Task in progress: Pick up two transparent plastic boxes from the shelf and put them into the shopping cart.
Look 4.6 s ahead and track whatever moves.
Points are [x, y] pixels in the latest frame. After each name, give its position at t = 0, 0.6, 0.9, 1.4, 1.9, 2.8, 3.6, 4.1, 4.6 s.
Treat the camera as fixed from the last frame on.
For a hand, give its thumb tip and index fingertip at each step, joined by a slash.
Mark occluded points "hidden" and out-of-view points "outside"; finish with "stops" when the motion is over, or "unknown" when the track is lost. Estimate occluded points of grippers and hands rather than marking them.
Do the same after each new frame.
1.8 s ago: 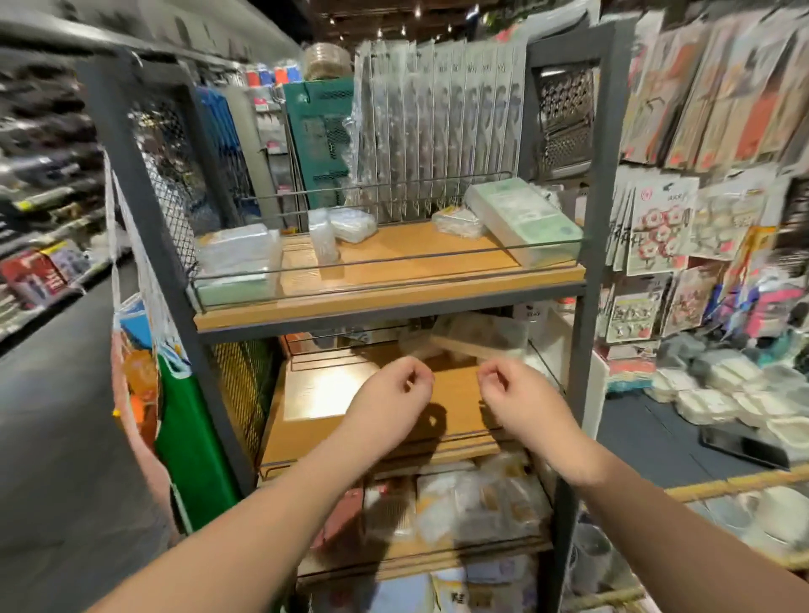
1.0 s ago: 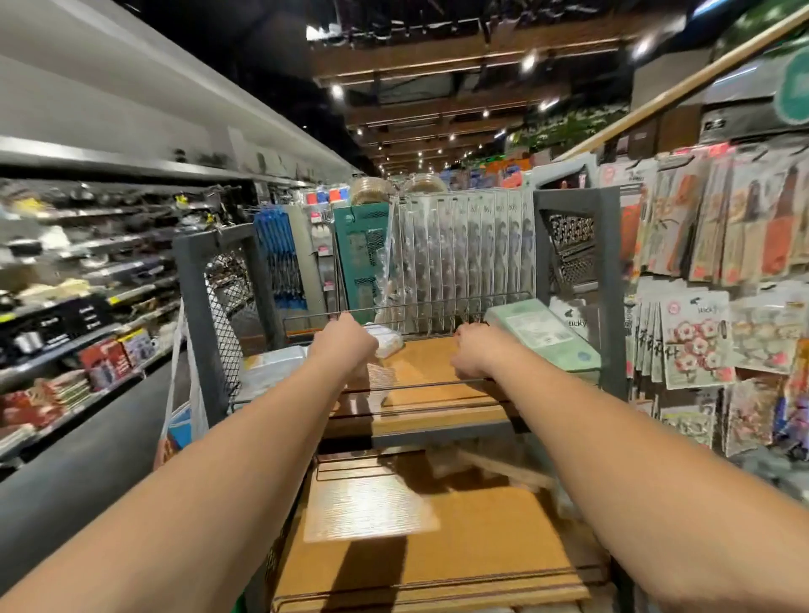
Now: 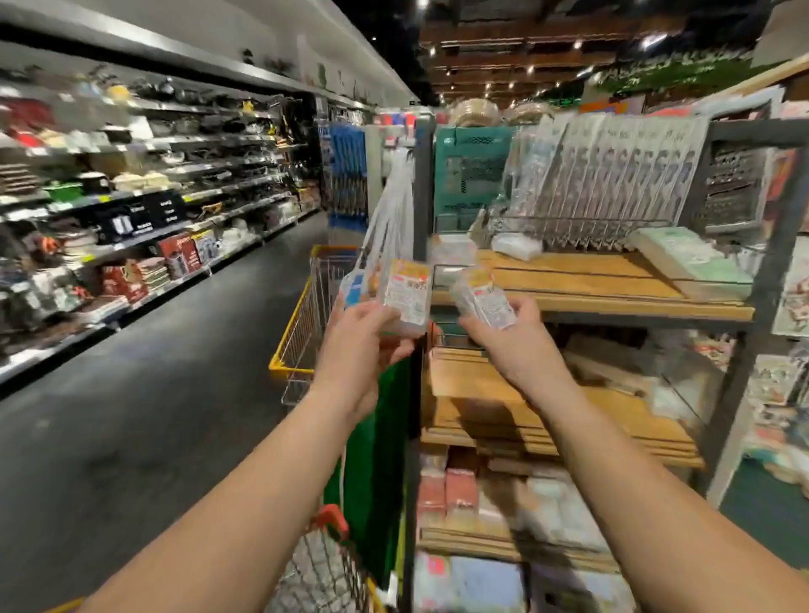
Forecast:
small clear box with yellow label: [406, 298] [170, 575] outside outside outside hidden hidden hidden hidden
small clear box with yellow label: [484, 301] [229, 555] outside outside outside hidden hidden hidden hidden
small clear box with yellow label: [552, 357] [552, 357] [552, 357] [552, 357] [552, 357] [552, 357] [552, 357] [552, 357] [537, 346]
left hand: [395, 317]/[396, 312] [154, 608]/outside outside outside outside [155, 585]/[159, 592] [512, 409]/[514, 418] [560, 376]/[557, 379] [565, 377]/[549, 357]
right hand: [463, 311]/[498, 295] [244, 557]/[236, 563] outside outside outside [204, 583]/[206, 602] [551, 431]/[544, 435] [640, 407]/[653, 394] [626, 416]/[641, 419]

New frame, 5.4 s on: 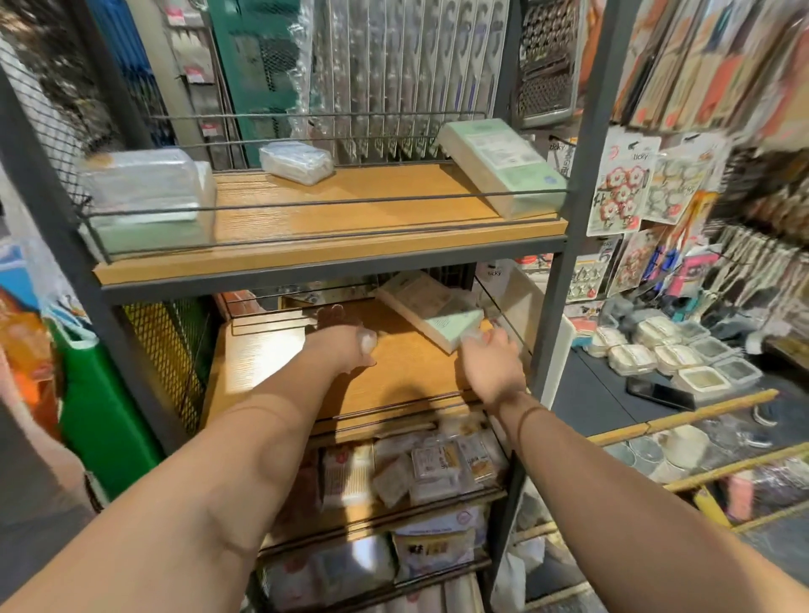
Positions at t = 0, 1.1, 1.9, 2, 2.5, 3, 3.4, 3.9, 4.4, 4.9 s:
small clear box with yellow label: [364, 341] outside outside outside outside outside hidden hidden hidden hidden
small clear box with yellow label: [482, 332] outside outside outside outside outside stops
large clear box with green label: [154, 217] [154, 217] [154, 217] [154, 217] [154, 217] [154, 217] [154, 217] [154, 217] [154, 217] [153, 199]
large clear box with green label: [502, 166] [502, 166] [502, 166] [502, 166] [502, 166] [502, 166] [502, 166] [502, 166] [502, 166] [493, 149]
left hand: [375, 358]/[363, 335] outside outside outside outside outside outside outside [209, 313]/[226, 326] [203, 173]/[161, 157]
right hand: [472, 335]/[484, 332] outside outside outside outside outside outside outside [334, 362]/[330, 374] [465, 170]/[502, 144]

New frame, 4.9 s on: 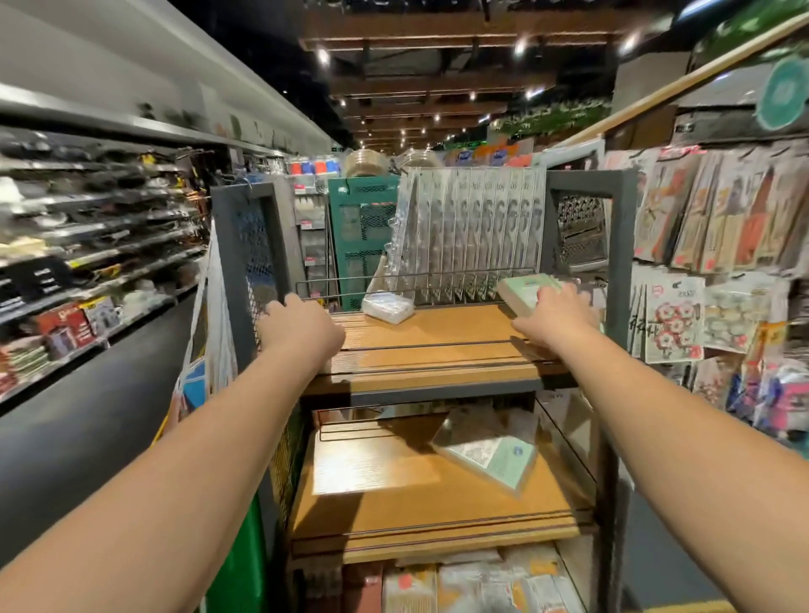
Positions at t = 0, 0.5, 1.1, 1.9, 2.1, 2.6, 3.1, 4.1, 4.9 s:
large clear box with green label: [292, 342] [297, 328] [344, 308] [298, 338] [156, 440] outside outside outside outside
large clear box with green label: [537, 301] [520, 306] [495, 304] [425, 324] [309, 414] outside outside outside hidden
left hand: [332, 325]/[306, 314] [343, 350]/[305, 333] [375, 326]/[327, 304] [296, 308]/[310, 319] [144, 419]/[183, 395] outside outside outside outside
right hand: [515, 318]/[545, 297] [505, 330]/[536, 300] [484, 316]/[512, 296] [406, 310]/[451, 301] [291, 408]/[367, 377] outside outside outside outside

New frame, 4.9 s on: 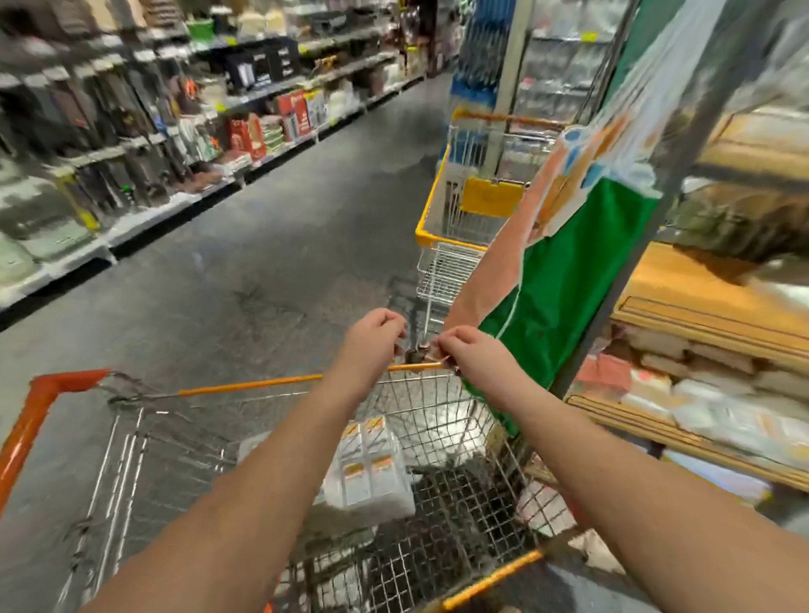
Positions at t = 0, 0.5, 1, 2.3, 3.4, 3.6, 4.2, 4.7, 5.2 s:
small clear box with yellow label: hidden outside hidden outside [336, 426] [349, 437] [354, 426] [351, 422] hidden
small clear box with yellow label: outside outside outside outside [393, 412] [401, 426] [380, 422] [377, 417] hidden
left hand: [401, 322]/[409, 332] [684, 284]/[682, 296] outside outside [354, 450]/[327, 402] [365, 460]/[346, 421] [361, 454]/[356, 434] [359, 451]/[351, 437] [405, 370]/[404, 370]
right hand: [442, 338]/[434, 352] [727, 299]/[715, 311] outside outside [397, 382]/[390, 411] [398, 415]/[400, 435] [379, 422]/[392, 426] [376, 411]/[396, 423] [436, 370]/[438, 393]

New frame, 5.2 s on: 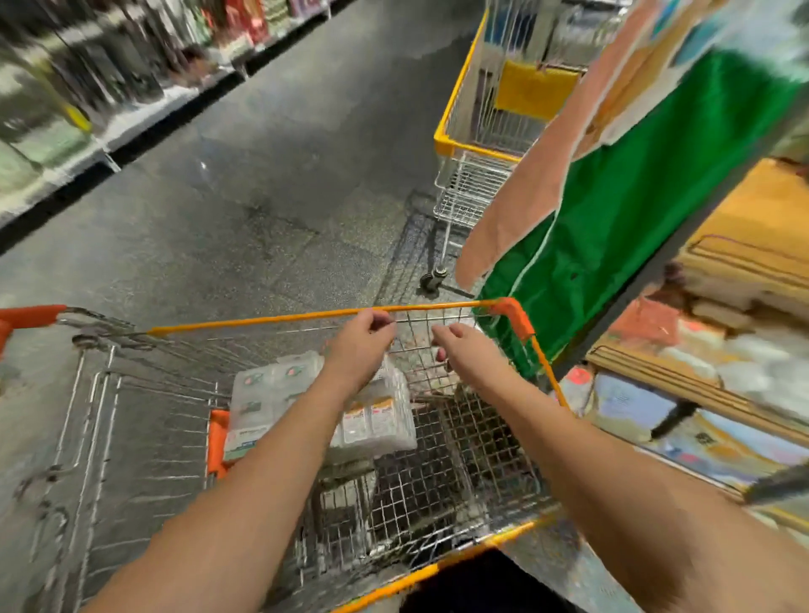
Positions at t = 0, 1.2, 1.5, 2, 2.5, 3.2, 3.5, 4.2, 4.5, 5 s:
small clear box with yellow label: hidden hidden hidden outside outside [716, 261] [498, 308] [359, 417] [356, 420] [350, 416]
small clear box with yellow label: hidden hidden hidden outside outside outside [573, 323] [404, 409] [384, 407] [378, 409]
left hand: [396, 323]/[396, 322] outside outside outside outside [704, 255]/[731, 267] [485, 306]/[508, 313] [364, 422]/[366, 431] [355, 427]/[359, 434] [351, 439]/[356, 447]
right hand: [435, 323]/[437, 349] outside outside outside outside outside [583, 313]/[547, 317] [412, 412]/[411, 423] [391, 409]/[399, 413] [388, 409]/[401, 411]

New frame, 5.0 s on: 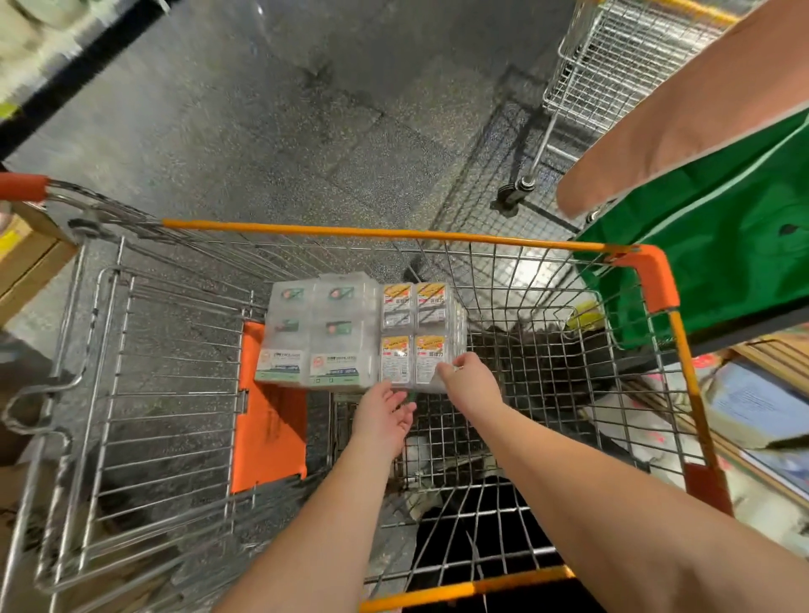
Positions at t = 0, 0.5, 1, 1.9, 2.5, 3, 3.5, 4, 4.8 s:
large clear box with green label: outside outside outside outside outside outside [531, 297] [267, 354] [280, 341]
small clear box with yellow label: hidden hidden hidden hidden hidden hidden outside [418, 310] [394, 310]
left hand: [393, 387]/[398, 394] [472, 336]/[482, 346] outside outside outside unknown
right hand: [442, 362]/[456, 363] [543, 342]/[530, 348] outside unknown

